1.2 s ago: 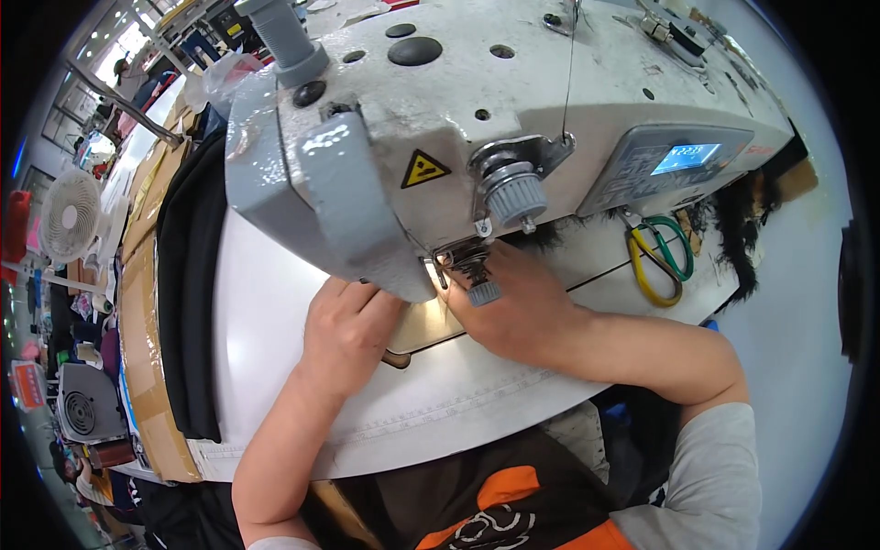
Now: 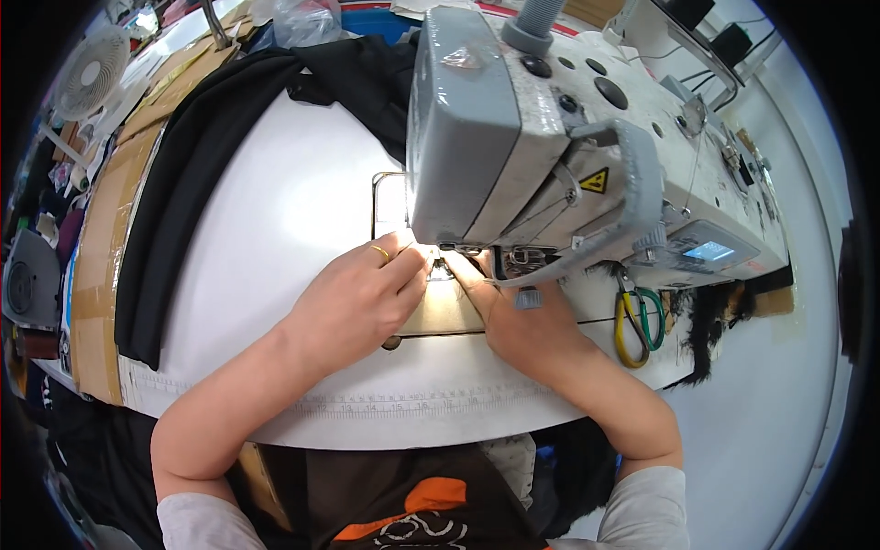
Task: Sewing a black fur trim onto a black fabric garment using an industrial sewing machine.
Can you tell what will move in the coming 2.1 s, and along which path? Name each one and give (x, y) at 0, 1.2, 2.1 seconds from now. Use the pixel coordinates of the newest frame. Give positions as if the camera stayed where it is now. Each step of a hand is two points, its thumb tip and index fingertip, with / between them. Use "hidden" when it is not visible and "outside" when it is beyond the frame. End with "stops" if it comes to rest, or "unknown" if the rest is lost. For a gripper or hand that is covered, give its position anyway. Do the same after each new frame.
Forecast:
black fabric garment with fur trim: (369, 82) (369, 82) (298, 145)
left hand: (385, 302)/(407, 274) (405, 267)/(410, 251) (183, 184)/(187, 172)
right hand: (492, 296)/(455, 258) (498, 290)/(483, 263) (520, 241)/(524, 224)

